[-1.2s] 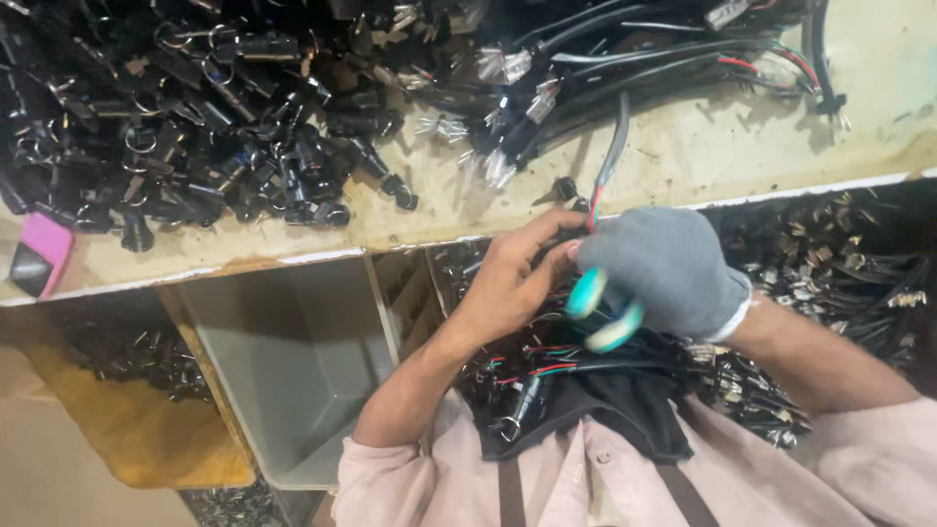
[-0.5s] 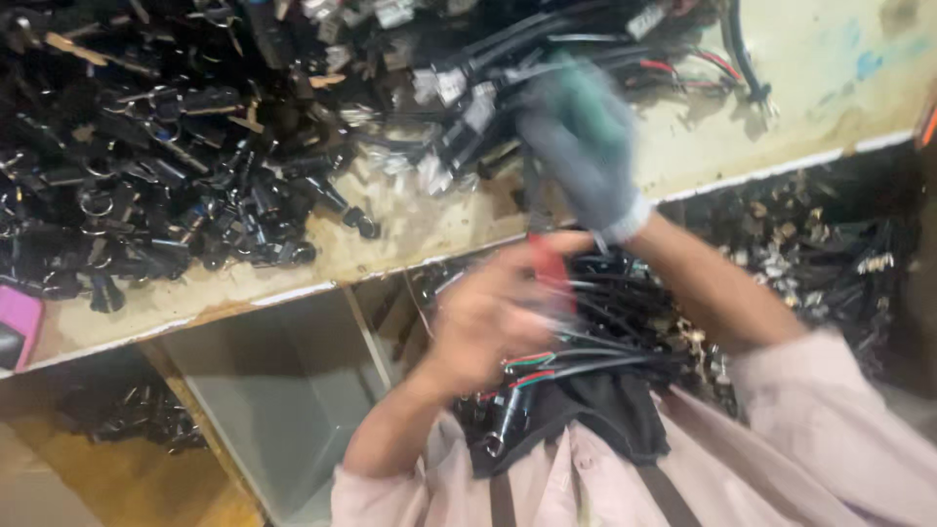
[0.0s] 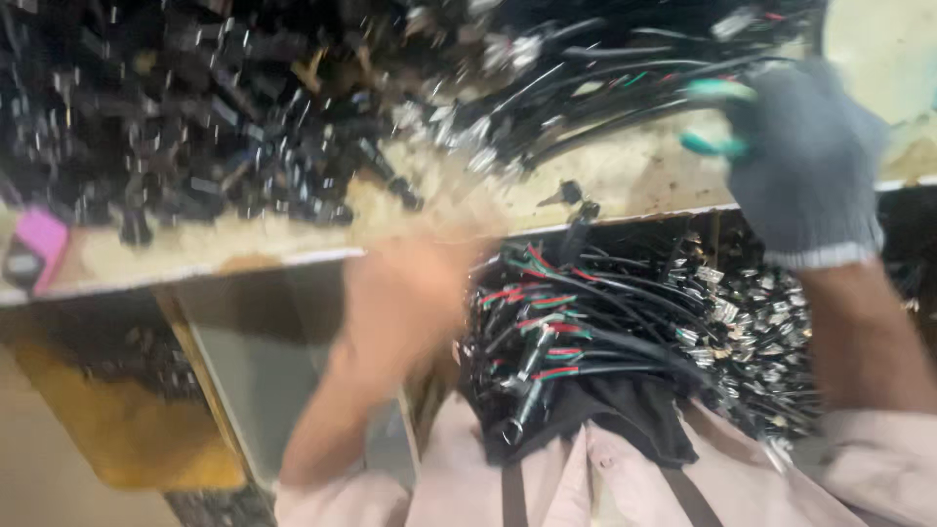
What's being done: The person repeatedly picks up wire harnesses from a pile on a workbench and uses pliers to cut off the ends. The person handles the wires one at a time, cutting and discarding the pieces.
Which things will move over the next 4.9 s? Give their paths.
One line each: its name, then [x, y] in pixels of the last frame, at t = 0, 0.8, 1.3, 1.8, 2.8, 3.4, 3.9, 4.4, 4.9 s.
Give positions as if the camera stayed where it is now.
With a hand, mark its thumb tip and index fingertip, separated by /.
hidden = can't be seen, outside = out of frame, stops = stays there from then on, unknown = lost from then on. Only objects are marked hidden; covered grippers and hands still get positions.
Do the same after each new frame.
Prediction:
teal-handled pliers: [717, 117] [757, 293] [618, 339] [672, 261] [631, 164] [671, 185] [775, 178] [832, 248] [598, 128]
black wire harness: hidden [588, 181] [559, 181] [552, 176] hidden hidden hidden hidden hidden
black wire harness: hidden hidden hidden hidden [568, 158] [568, 158] [537, 175] [505, 194] [636, 296]
black ignition key switch: hidden [562, 266] [563, 286] [578, 266] hidden hidden hidden hidden hidden
black ignition key switch: hidden hidden hidden hidden hidden hidden [561, 289] [556, 280] [536, 294]
left hand: [457, 269]/[475, 236] [588, 292]/[593, 247] [586, 295]/[587, 262] [589, 287]/[581, 243] [467, 260]/[472, 240] [377, 143]/[376, 122] [591, 326]/[604, 263] [591, 300]/[587, 257] [552, 336]/[587, 255]
right hand: [713, 123]/[733, 115] [621, 301]/[629, 262] [608, 311]/[597, 291] [595, 281]/[598, 270] [636, 167]/[661, 155] [662, 187]/[694, 128] [680, 206]/[699, 185] [652, 258]/[651, 245] [623, 99]/[620, 83]

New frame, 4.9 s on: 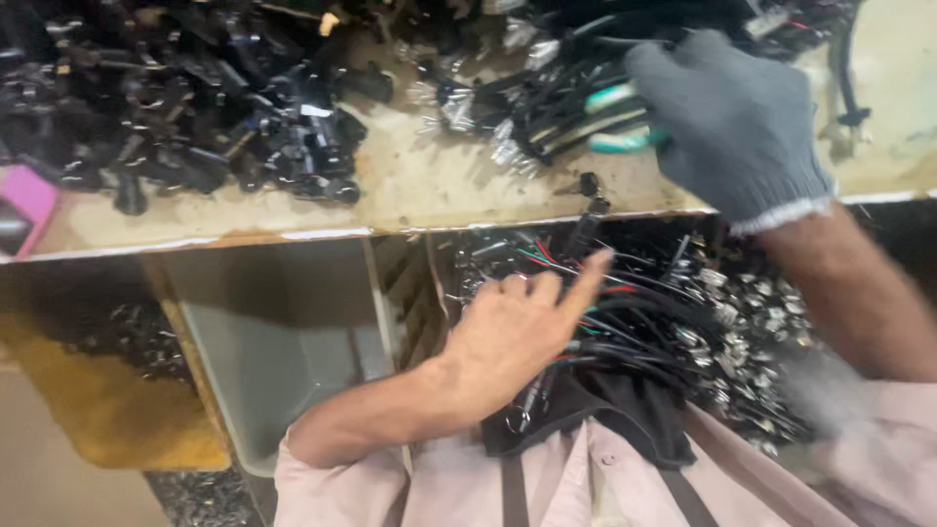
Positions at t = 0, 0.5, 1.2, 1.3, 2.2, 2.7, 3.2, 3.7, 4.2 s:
teal-handled pliers: [621, 120] [625, 124] [625, 327] [660, 298] [661, 178] [640, 90] [691, 108] [766, 140] [729, 129]
pink mobile phone: [22, 212] [22, 212] [22, 212] [22, 212] [22, 212] [22, 212] outside outside outside
black wire harness: hidden hidden [493, 206] [488, 202] [566, 215] hidden hidden hidden hidden
black wire harness: hidden hidden hidden hidden hidden hidden [630, 100] [658, 98] [648, 102]
black ignition key switch: [547, 283] [527, 294] hidden hidden hidden hidden hidden hidden hidden
left hand: [556, 328]/[598, 249] [375, 92]/[376, 70] [570, 267]/[592, 222] [581, 274]/[599, 225] [617, 328]/[618, 210] [434, 230]/[438, 202] [27, 193]/outside [54, 167]/outside [285, 69]/[233, 30]
right hand: [648, 91]/[648, 74] [642, 85]/[640, 73] [613, 274]/[610, 249] [605, 278]/[601, 252] [605, 150]/[612, 104] [662, 85]/[649, 64] [688, 136]/[687, 88] [735, 115]/[734, 117] [731, 150]/[734, 129]

